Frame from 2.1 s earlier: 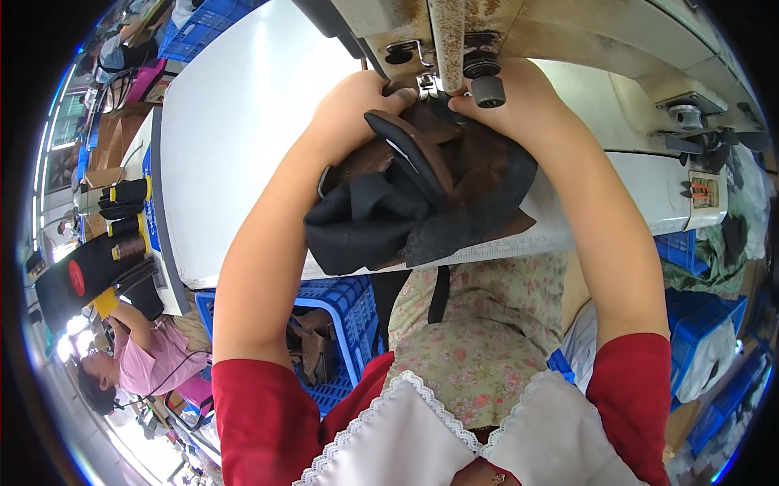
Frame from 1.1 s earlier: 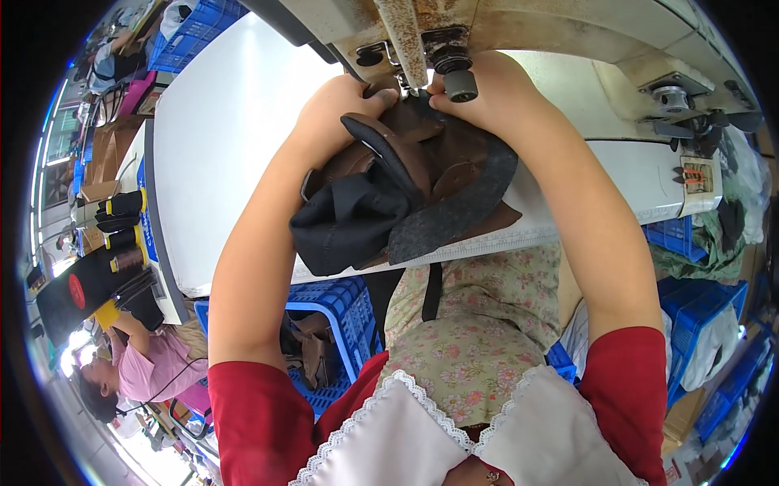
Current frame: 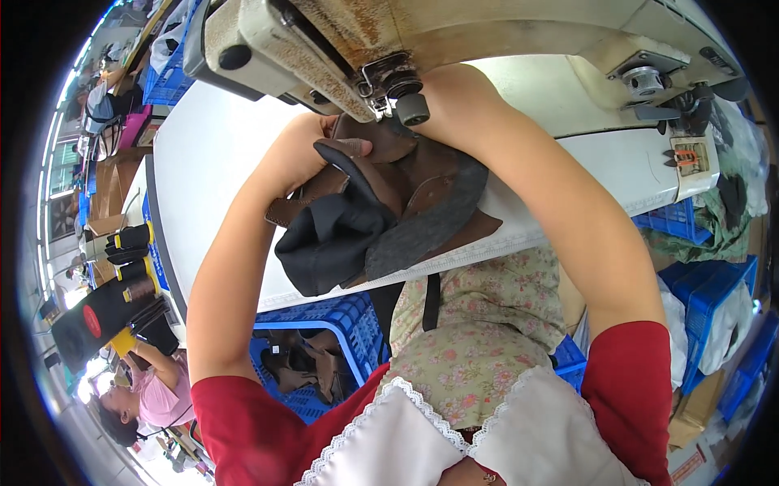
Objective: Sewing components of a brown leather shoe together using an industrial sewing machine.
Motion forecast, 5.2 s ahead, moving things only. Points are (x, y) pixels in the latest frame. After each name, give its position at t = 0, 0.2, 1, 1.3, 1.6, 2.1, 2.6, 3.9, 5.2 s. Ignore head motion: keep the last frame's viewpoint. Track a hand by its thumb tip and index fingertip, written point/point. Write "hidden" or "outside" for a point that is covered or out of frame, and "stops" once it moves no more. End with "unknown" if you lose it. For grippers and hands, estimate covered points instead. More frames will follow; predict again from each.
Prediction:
brown leather shoe upper with black lining and trim: (383, 200) (384, 201) (377, 192) (373, 187) (365, 175) (363, 170) (356, 175) (338, 170) (341, 174)
left hand: (365, 143)/(356, 145) (365, 143)/(356, 145) (362, 137)/(351, 121) (362, 133)/(355, 118) (352, 125)/(347, 112) (347, 118)/(340, 108) (218, 149)/(221, 151) (430, 154)/(411, 137) (440, 176)/(421, 149)
right hand: (419, 109)/(418, 104) (419, 109)/(416, 104) (415, 105)/(420, 100) (413, 102)/(418, 98) (397, 101)/(420, 91) (401, 102)/(417, 93) (471, 138)/(440, 114) (442, 127)/(427, 108) (462, 149)/(430, 132)

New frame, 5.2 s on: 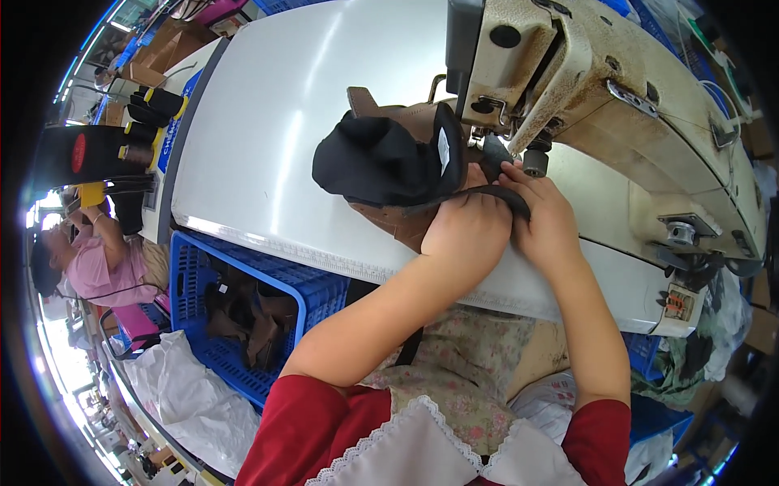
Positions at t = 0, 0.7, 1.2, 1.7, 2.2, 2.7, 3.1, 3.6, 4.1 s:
brown leather shoe upper with black lining and trim: (408, 170) (400, 152) (399, 133) (399, 136) (398, 136) (395, 129) (400, 114) (404, 103) (409, 95)
left hand: (491, 222)/(488, 191) (481, 210)/(478, 192) (470, 201)/(472, 180) (479, 194)/(486, 173) (466, 201)/(480, 188) (462, 200)/(480, 189) (462, 191)/(475, 184) (450, 183)/(466, 175) (440, 178)/(465, 169)
right hand: (517, 210)/(503, 182) (507, 203)/(500, 176) (504, 204)/(498, 172) (516, 173)/(506, 160) (503, 204)/(494, 179) (497, 214)/(490, 179) (493, 210)/(489, 174) (482, 204)/(482, 167) (483, 208)/(480, 183)

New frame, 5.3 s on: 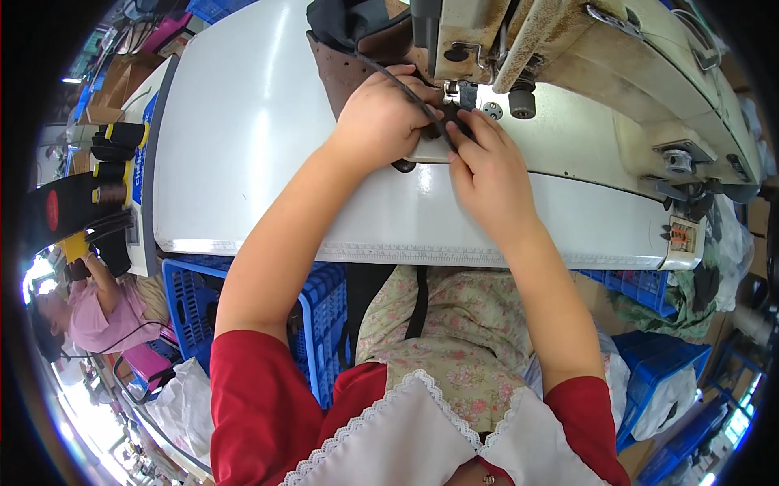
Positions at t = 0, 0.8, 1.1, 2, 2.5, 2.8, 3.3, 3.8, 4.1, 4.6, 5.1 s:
brown leather shoe upper with black lining and trim: (375, 56) (384, 61) (382, 60) (380, 57) (376, 50) (374, 49) (366, 50) (368, 50) (361, 55) (350, 58) (350, 62)
left hand: (418, 122)/(437, 113) (400, 143)/(409, 132) (395, 123)/(424, 118) (390, 120)/(415, 122) (394, 113)/(422, 110) (393, 116)/(422, 111) (399, 117)/(427, 108) (399, 116)/(425, 106) (403, 117)/(429, 106) stops
right hand: (456, 155)/(454, 127) (445, 167)/(443, 142) (445, 172)/(446, 150) (447, 173)/(448, 150) (450, 165)/(455, 136) (449, 170)/(448, 145) (450, 166)/(455, 139) (449, 163)/(456, 140) (451, 162)/(459, 136) stops

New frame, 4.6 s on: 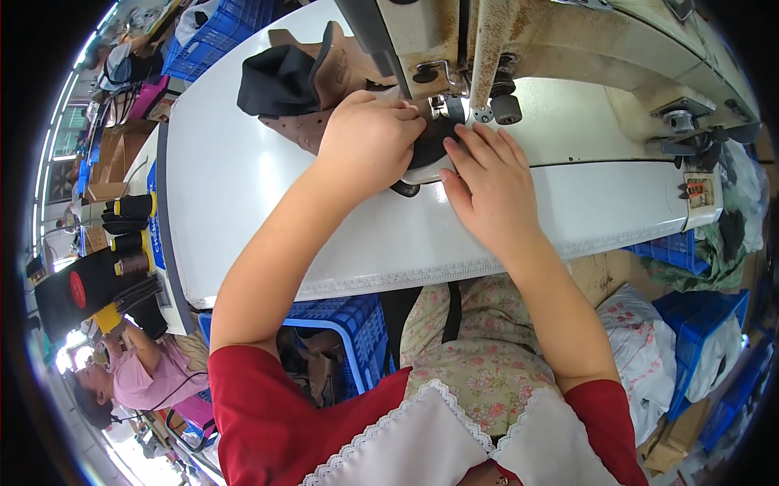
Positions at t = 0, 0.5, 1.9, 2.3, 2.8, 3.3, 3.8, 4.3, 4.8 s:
brown leather shoe upper with black lining and trim: (329, 95) (329, 98) (320, 109) (328, 110) (337, 111) (342, 122) (340, 130) (344, 134) (344, 138)
left hand: (396, 145)/(418, 122) (398, 143)/(420, 120) (409, 140)/(421, 113) (339, 206)/(362, 155) (347, 169)/(367, 127) (357, 183)/(380, 150) (375, 189)/(389, 155) (394, 187)/(404, 155) (393, 195)/(407, 152)
right hand: (450, 174)/(454, 145) (449, 171)/(452, 144) (446, 174)/(448, 141) (445, 174)/(448, 141) (448, 174)/(450, 141) (447, 177)/(450, 142) (448, 181)/(446, 150) (452, 175)/(452, 142) (447, 173)/(438, 149)

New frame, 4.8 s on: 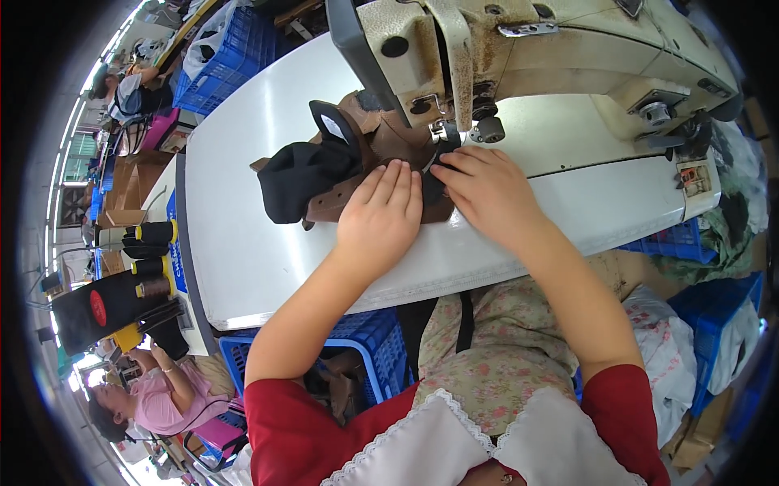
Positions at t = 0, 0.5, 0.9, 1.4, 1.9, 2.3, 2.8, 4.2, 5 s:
brown leather shoe upper with black lining and trim: (355, 164) (358, 166) (361, 168) (361, 176) (364, 175) (365, 170) (362, 170) (376, 178) (377, 182)
left hand: (403, 214)/(413, 174) (398, 212)/(406, 179) (408, 213)/(412, 195) (422, 210)/(423, 190) (434, 207)/(433, 184) (435, 204)/(435, 176) (415, 205)/(426, 174) (428, 219)/(434, 189) (436, 218)/(441, 189)
right hand: (451, 191)/(441, 169) (450, 184)/(442, 163) (451, 185)/(442, 167) (460, 183)/(447, 169) (467, 171)/(453, 159) (469, 166)/(453, 155) (467, 160)/(451, 153) (472, 158)/(456, 145) (474, 166)/(460, 155)

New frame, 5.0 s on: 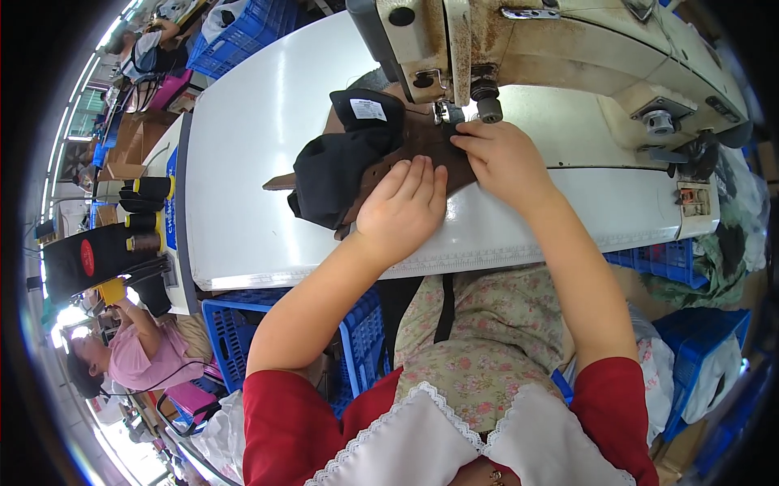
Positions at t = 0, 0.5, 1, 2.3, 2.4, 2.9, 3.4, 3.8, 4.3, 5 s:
left hand: (428, 197)/(437, 170) (429, 195)/(443, 166) (431, 188)/(444, 160) (434, 185)/(443, 155) (434, 186)/(445, 155) (435, 187)/(446, 156) (436, 184)/(445, 154) (439, 184)/(447, 156) stops

